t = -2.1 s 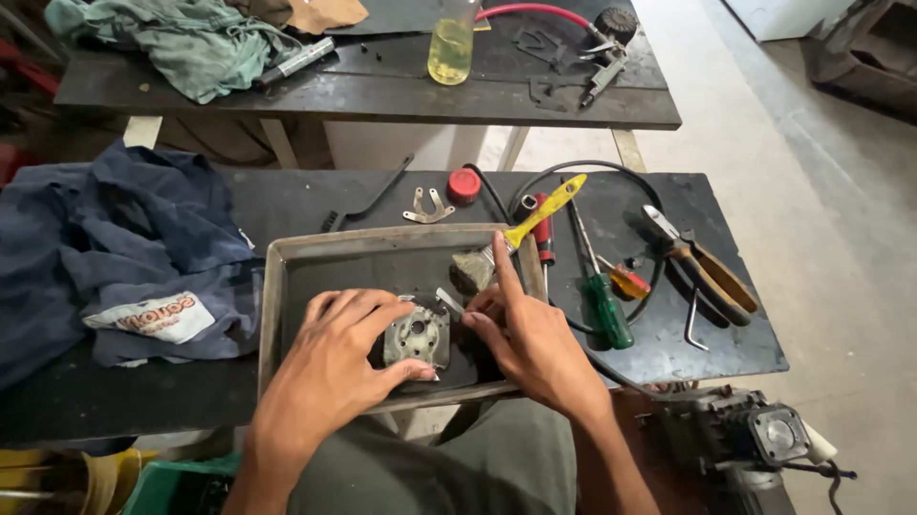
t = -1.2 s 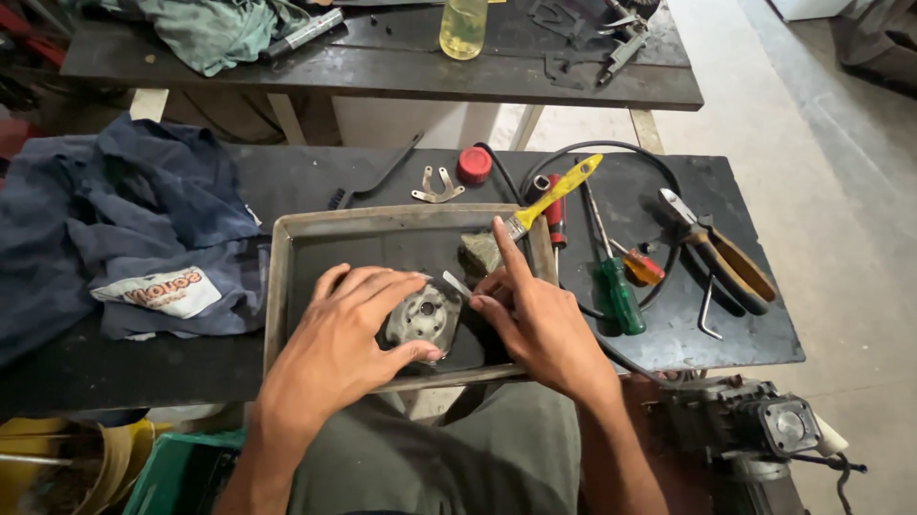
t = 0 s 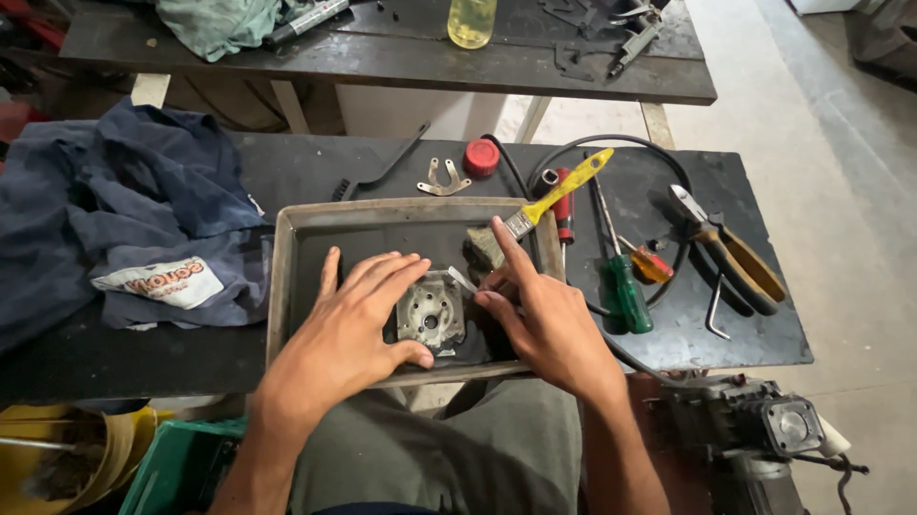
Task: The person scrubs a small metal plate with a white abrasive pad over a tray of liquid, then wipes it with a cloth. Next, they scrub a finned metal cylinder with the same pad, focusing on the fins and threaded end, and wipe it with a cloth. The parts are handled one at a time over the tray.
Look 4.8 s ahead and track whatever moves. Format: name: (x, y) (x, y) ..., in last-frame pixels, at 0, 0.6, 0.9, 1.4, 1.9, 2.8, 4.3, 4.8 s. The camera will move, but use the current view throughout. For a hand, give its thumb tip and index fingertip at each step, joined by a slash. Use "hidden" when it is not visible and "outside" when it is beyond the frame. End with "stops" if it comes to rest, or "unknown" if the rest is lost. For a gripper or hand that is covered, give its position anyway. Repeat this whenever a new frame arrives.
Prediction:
thin white abrasive strip: (464, 282) (463, 279) (464, 279) (462, 275) (472, 284) (459, 282) (436, 275) (451, 284)
left hand: (430, 364)/(426, 263) (442, 360)/(423, 257) (427, 361)/(425, 263) (433, 363)/(429, 263) (440, 353)/(447, 301) (431, 355)/(440, 315) (431, 355)/(418, 345) (428, 354)/(418, 348)
right hand: (484, 299)/(495, 218) (485, 300)/(492, 220) (483, 300)/(490, 220) (481, 295)/(474, 247) (474, 300)/(475, 290) (473, 307)/(469, 300) (445, 295)/(444, 284) (466, 307)/(461, 294)

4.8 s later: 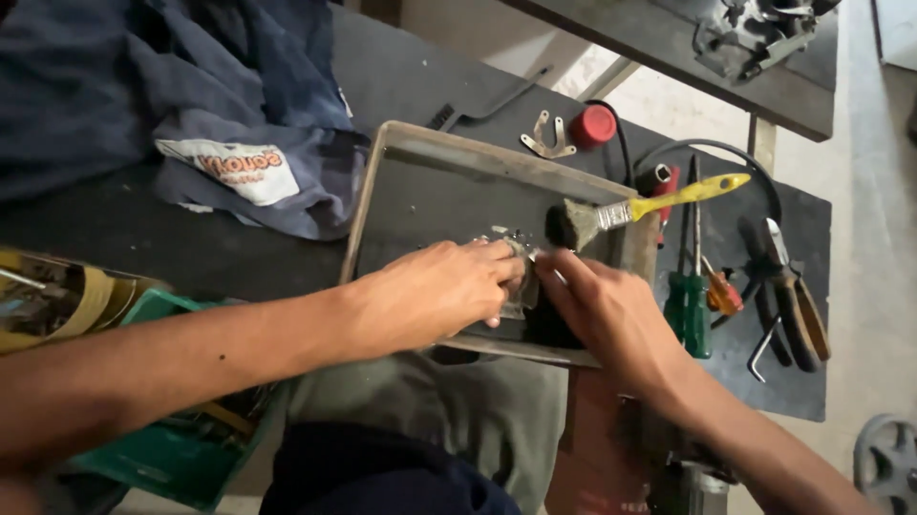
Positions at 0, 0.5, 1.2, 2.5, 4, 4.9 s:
thin white abrasive strip: (536, 256) (532, 255) (521, 235) (591, 244) (586, 276) (584, 275)
left hand: (495, 321)/(485, 311) (503, 325)/(487, 303) (503, 323)/(486, 305) (506, 333)/(501, 303) (490, 333)/(526, 247) (483, 280)/(478, 268)
right hand: (546, 284)/(543, 269) (542, 284)/(539, 271) (524, 254)/(521, 238) (579, 262)/(582, 234) (580, 287)/(591, 273) (575, 285)/(590, 272)

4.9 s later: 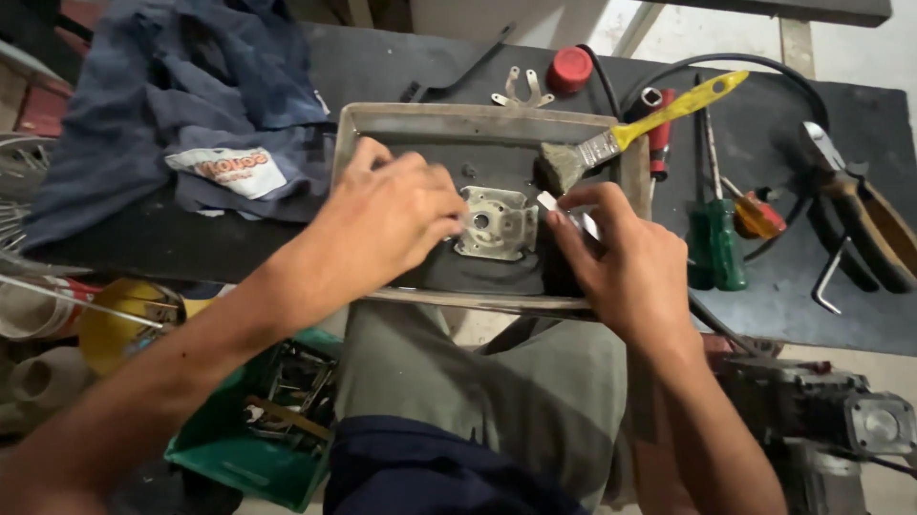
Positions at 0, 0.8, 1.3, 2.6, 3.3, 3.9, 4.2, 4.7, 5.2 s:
left hand: (459, 233)/(453, 224) (454, 200)/(439, 200) (448, 211)/(441, 194) (425, 198)/(446, 191) (432, 210)/(435, 227) (498, 267)/(497, 174) (490, 266)/(513, 168) (532, 205)/(506, 180) (509, 253)/(503, 178)

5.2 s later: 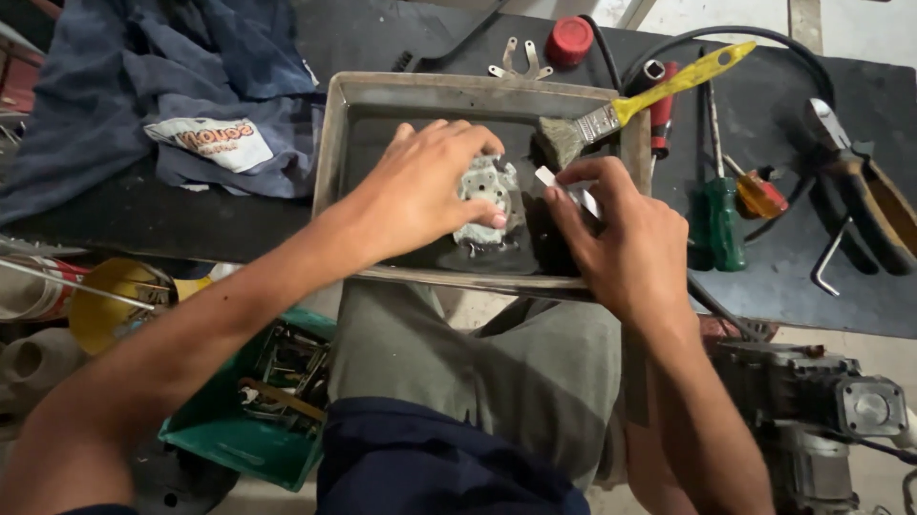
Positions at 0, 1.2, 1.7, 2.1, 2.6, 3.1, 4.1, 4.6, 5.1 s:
small square metal plate with holes: (486, 200) (483, 217) (482, 217) (482, 220) (485, 220) (485, 219) (489, 220) (490, 217) (497, 214)
thin white abrasive strip: (560, 186) (502, 184) (492, 185) (498, 190) (499, 186) (497, 186) (483, 183) (483, 181) (498, 185)
left hand: (505, 230)/(500, 152) (481, 250)/(462, 218) (481, 254)/(464, 214) (478, 251)/(467, 220) (480, 250)/(463, 224) (480, 251)/(461, 227) (503, 266)/(474, 224) stops
right hand: (551, 193)/(569, 186) (504, 204)/(506, 193) (492, 206)/(498, 197) (501, 210)/(505, 202) (500, 201)/(509, 196) (502, 204)/(502, 196) (483, 206)/(488, 193) (485, 203)/(493, 192) (502, 207)/(512, 196)

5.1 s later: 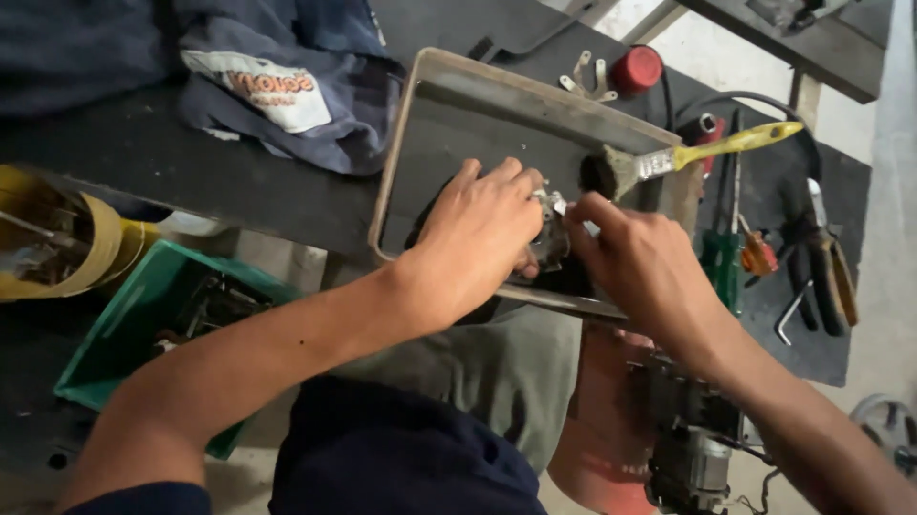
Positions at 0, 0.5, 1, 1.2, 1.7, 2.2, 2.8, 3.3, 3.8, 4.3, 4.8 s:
small square metal plate with holes: (542, 232) (539, 232) (534, 232) (540, 233) (547, 240) (562, 235) (565, 230) (568, 243) (552, 232) (536, 221) (535, 229)
thin white abrasive strip: (570, 213) (572, 224) (562, 222) (555, 195) (636, 218) (644, 223) (644, 226) (631, 221) (605, 229) (582, 211) (579, 221)
left hand: (542, 288)/(517, 238) (542, 287)/(517, 236) (540, 278)/(511, 242) (545, 280)/(522, 229) (528, 285)/(557, 194) (546, 280)/(577, 189) (555, 261)/(558, 206) (570, 278)/(575, 232) (560, 340)/(576, 235) (540, 312)/(561, 231) (534, 306)/(557, 241)
right hand: (572, 235)/(581, 226) (569, 241)/(578, 237) (562, 243)/(571, 231) (554, 212)/(558, 198) (626, 229)/(644, 210) (634, 236)/(646, 215) (631, 236)/(645, 218) (623, 234)/(630, 213) (600, 240)/(598, 216) (594, 241)/(586, 224) (595, 252)/(584, 231)

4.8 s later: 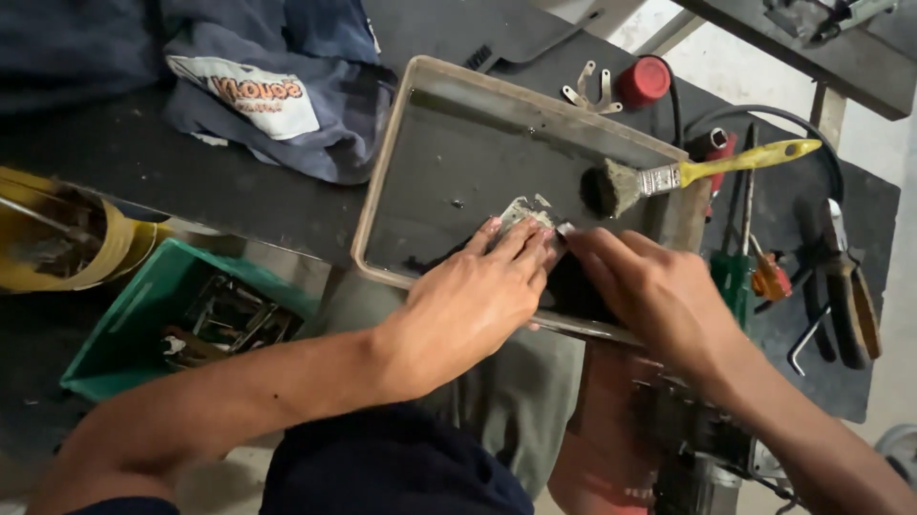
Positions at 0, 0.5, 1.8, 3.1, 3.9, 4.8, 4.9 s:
thin white abrasive strip: (570, 232) (569, 225) (549, 219) (572, 231) (571, 236) (604, 211) (619, 204)
left hand: (522, 318)/(548, 251) (523, 313)/(548, 251) (509, 297)/(544, 262) (505, 300)/(550, 260) (509, 299)/(550, 255) (509, 308)/(548, 251) (543, 354)/(554, 248)
right hand: (586, 265)/(576, 242) (583, 255)/(574, 237) (565, 246)/(559, 237) (587, 263)/(578, 239) (593, 266)/(579, 246) (622, 223)/(628, 218) (631, 218)/(634, 211)

